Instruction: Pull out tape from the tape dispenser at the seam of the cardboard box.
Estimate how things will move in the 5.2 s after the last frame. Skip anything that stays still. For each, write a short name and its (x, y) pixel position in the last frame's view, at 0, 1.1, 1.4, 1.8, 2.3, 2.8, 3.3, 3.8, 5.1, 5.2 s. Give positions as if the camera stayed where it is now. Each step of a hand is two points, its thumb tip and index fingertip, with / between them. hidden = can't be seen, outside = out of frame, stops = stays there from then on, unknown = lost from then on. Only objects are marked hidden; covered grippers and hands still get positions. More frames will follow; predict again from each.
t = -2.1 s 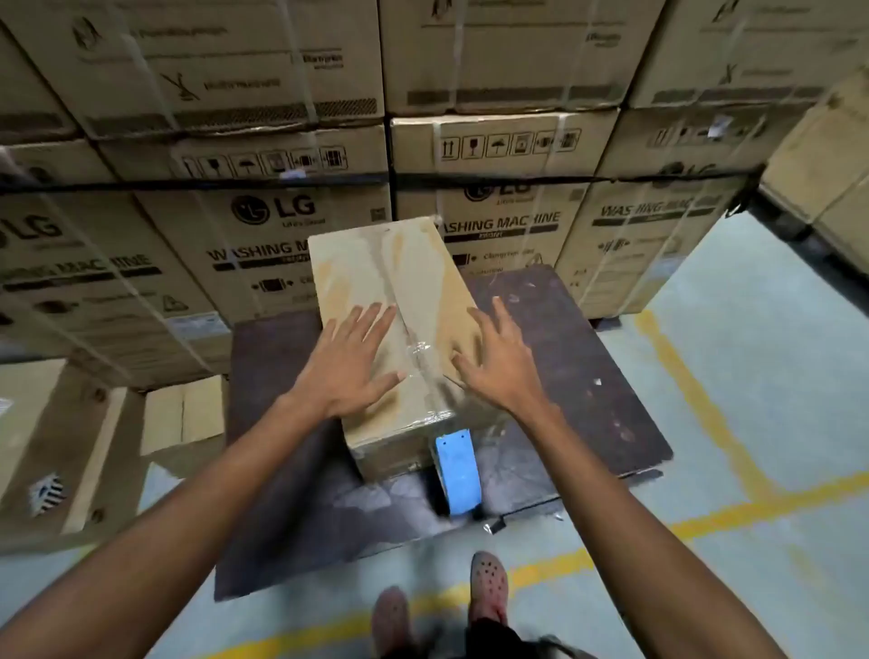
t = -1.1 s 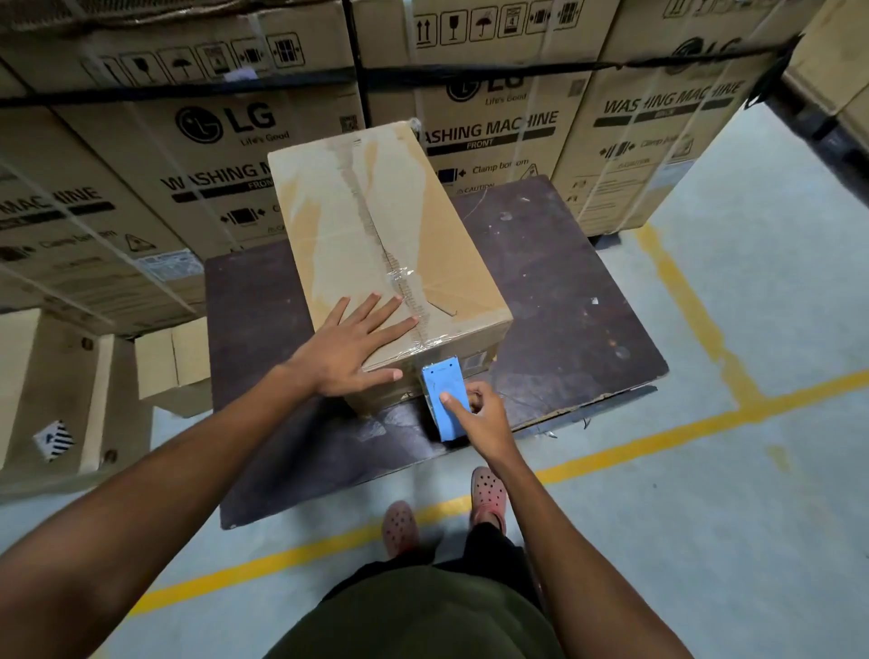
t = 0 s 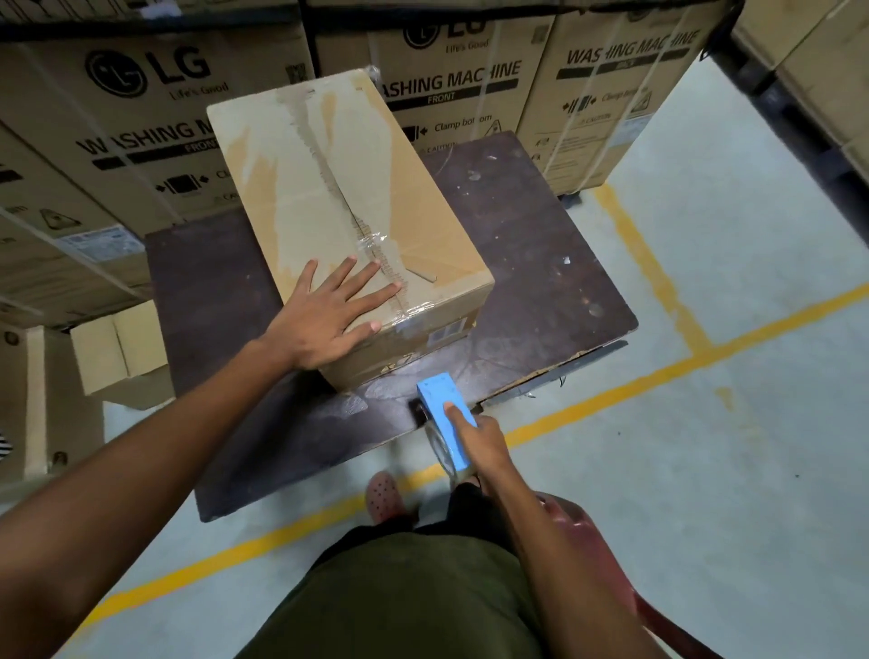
blue tape dispenser with clear tape roll: (447, 424) (483, 347) (497, 319) (479, 280) (445, 247) (422, 247) (415, 228) (381, 238) (378, 224) (379, 224)
left hand: (377, 317)/(395, 280) (424, 309)/(408, 262) (418, 313)/(401, 278) (384, 255)/(384, 226) (404, 233)/(392, 207) (377, 196)/(373, 198) (380, 164)/(375, 169) (359, 171)/(357, 180) (348, 180)/(348, 179) (349, 179)/(349, 177)
right hand: (443, 399)/(447, 433) (472, 369)/(497, 355) (494, 341)/(508, 330) (473, 283)/(486, 272) (451, 218)/(431, 242) (426, 223)/(406, 253) (413, 209)/(411, 226) (388, 224)/(368, 219) (388, 161)/(377, 163) (375, 171)/(374, 167)

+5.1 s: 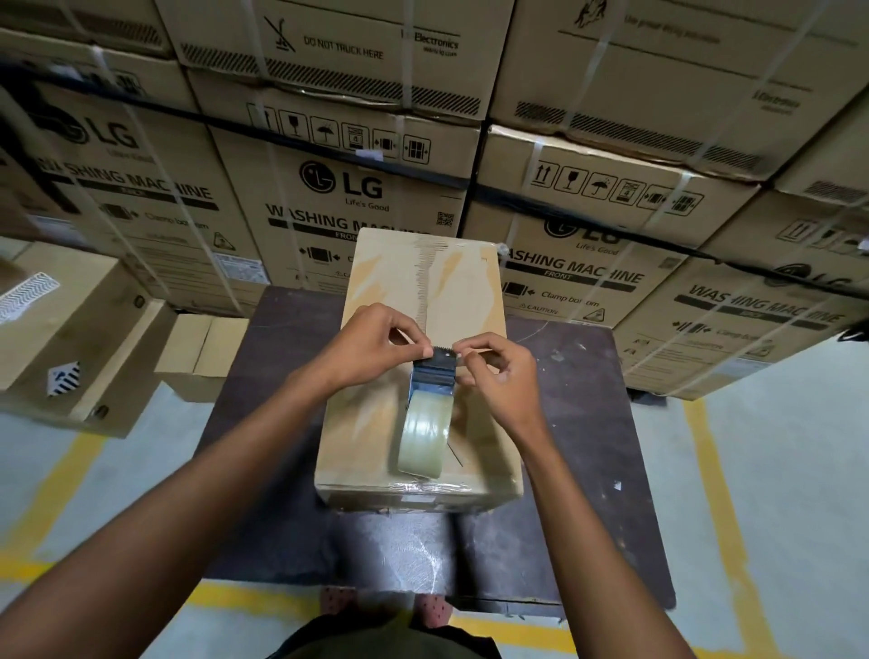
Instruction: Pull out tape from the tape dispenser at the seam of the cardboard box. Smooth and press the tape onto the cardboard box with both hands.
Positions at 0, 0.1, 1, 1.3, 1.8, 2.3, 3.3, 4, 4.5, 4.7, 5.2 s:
left hand: (427, 353)/(427, 352) (428, 353)/(428, 352) (423, 415)/(416, 430) (437, 424)/(406, 457) (438, 409)/(406, 453) (438, 411)/(398, 445) (436, 450)/(410, 480) (426, 433)/(400, 468) (422, 447)/(417, 458) (417, 448)/(406, 465) (376, 379)/(374, 379)
right hand: (468, 353)/(457, 352) (453, 357)/(453, 353) (447, 359)/(449, 361) (453, 361)/(451, 363) (441, 352)/(440, 356) (443, 350)/(440, 352) (438, 348)/(443, 352) (440, 345)/(442, 348) (437, 334)/(441, 340) (433, 332)/(442, 340) (424, 330)/(428, 334)

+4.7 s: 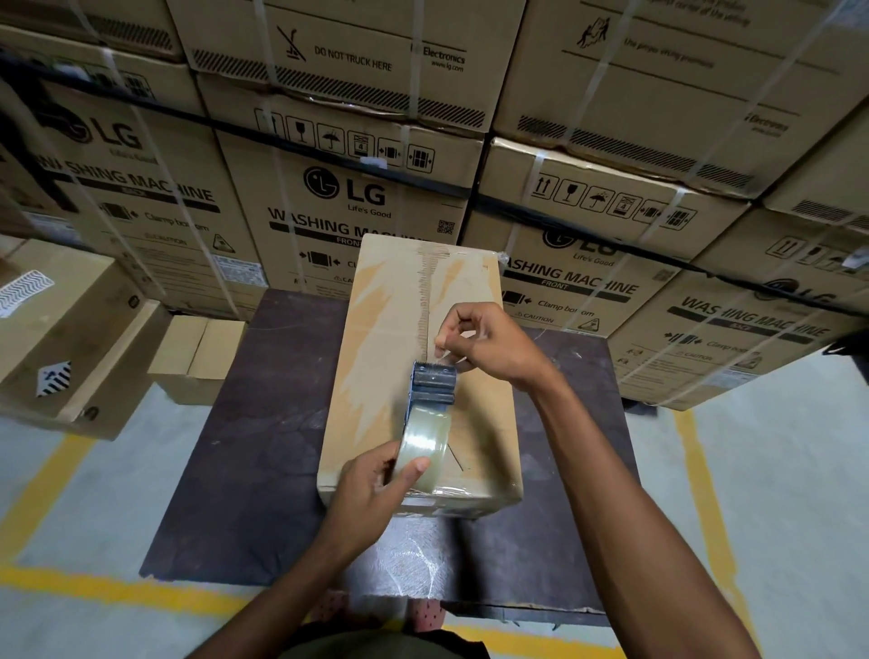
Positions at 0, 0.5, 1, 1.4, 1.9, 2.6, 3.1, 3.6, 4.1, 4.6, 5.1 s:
left hand: (422, 450)/(409, 468) (382, 382)/(381, 382) (418, 349)/(419, 349) (414, 348)/(416, 349) (415, 344)/(417, 344) (406, 336)/(413, 340) (411, 340)/(412, 342) (413, 336)/(416, 336) (417, 336)/(417, 330) (405, 336)/(416, 331) (421, 337)/(418, 323)
right hand: (439, 337)/(447, 344) (430, 334)/(435, 338) (433, 333)/(441, 336) (464, 319)/(470, 323) (456, 347)/(453, 342) (452, 345)/(450, 344) (464, 337)/(457, 335) (448, 346)/(448, 344) stops

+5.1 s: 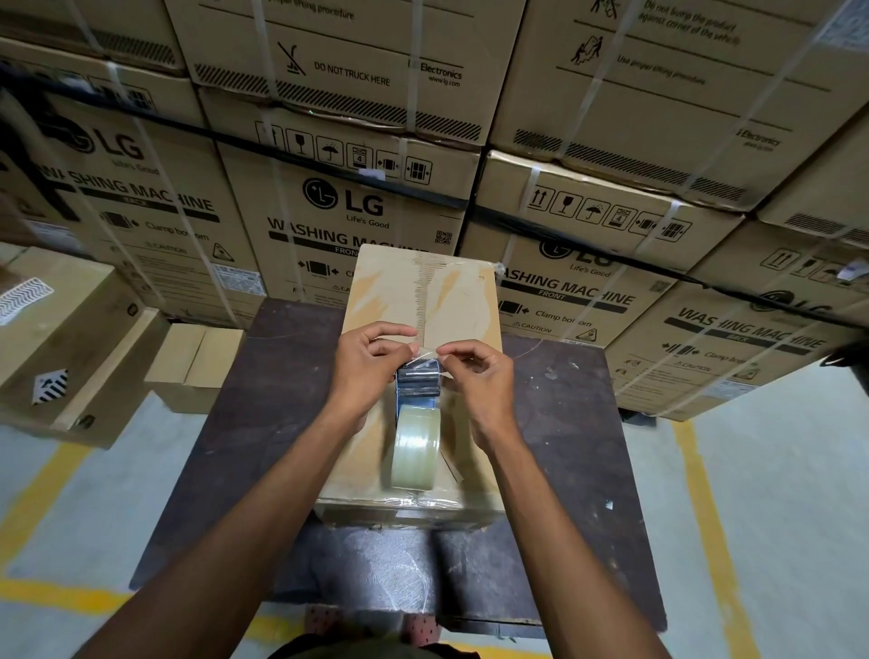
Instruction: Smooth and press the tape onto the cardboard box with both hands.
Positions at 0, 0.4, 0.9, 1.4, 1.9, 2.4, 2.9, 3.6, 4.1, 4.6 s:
blue tape dispenser with clear tape roll: (415, 428) (415, 429) (418, 429) (420, 428) (419, 427) (418, 426) (418, 420) (425, 417) (428, 418) (433, 417)
left hand: (415, 348)/(413, 334) (414, 348)/(409, 333) (415, 350)/(407, 338) (417, 348)/(408, 337) (418, 346)/(410, 335) (412, 351)/(407, 344) (425, 427)/(402, 399) (448, 446)/(407, 374) (455, 449)/(406, 367) (462, 448)/(413, 362)
right hand: (442, 359)/(438, 352) (457, 348)/(448, 351) (429, 352)/(432, 358) (443, 352)/(436, 357) (441, 350)/(438, 355) (441, 351)/(442, 355) (451, 351)/(451, 357) (456, 356)/(454, 361) (451, 351)/(455, 364) (454, 349)/(455, 359)

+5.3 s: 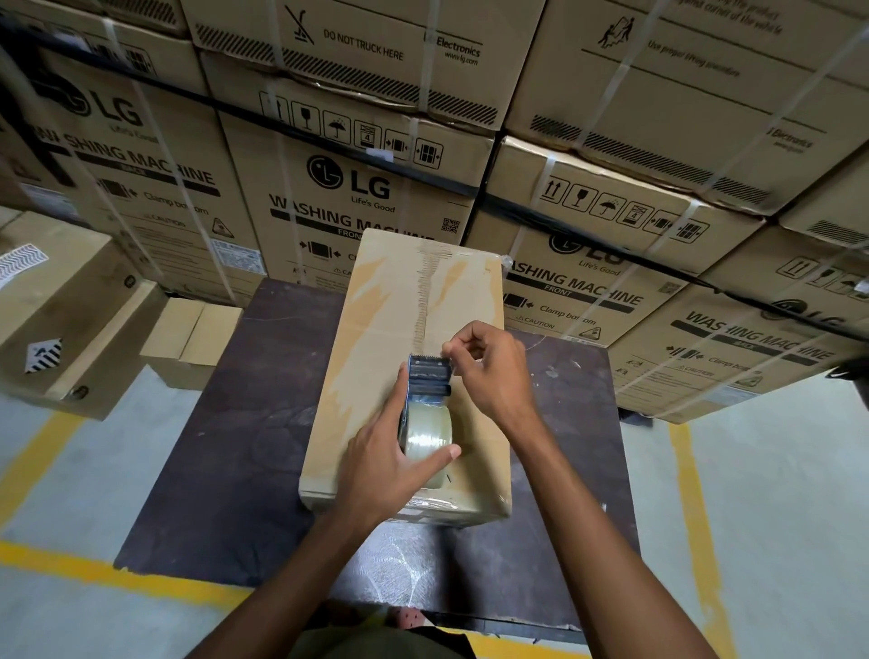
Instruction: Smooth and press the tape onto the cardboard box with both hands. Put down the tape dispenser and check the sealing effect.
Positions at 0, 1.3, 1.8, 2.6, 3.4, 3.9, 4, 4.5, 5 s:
blue tape dispenser with clear tape roll: (428, 416) (427, 429) (427, 425) (426, 416) (566, 432) (516, 450) (516, 448) (515, 446) (527, 448)
left hand: (460, 448)/(404, 356) (417, 342)/(422, 344) (417, 339)/(422, 342) (403, 367)/(398, 332) (524, 410)/(502, 360) (511, 414)/(493, 365) (510, 414)/(492, 366) (509, 411)/(490, 364) (479, 356)/(463, 310)
right hand: (449, 344)/(450, 356) (447, 342)/(445, 350) (449, 356)/(457, 357) (437, 395)/(436, 395) (569, 426)/(570, 420) (515, 439)/(514, 444) (516, 431)/(515, 443) (520, 421)/(516, 436) (528, 363)/(552, 338)

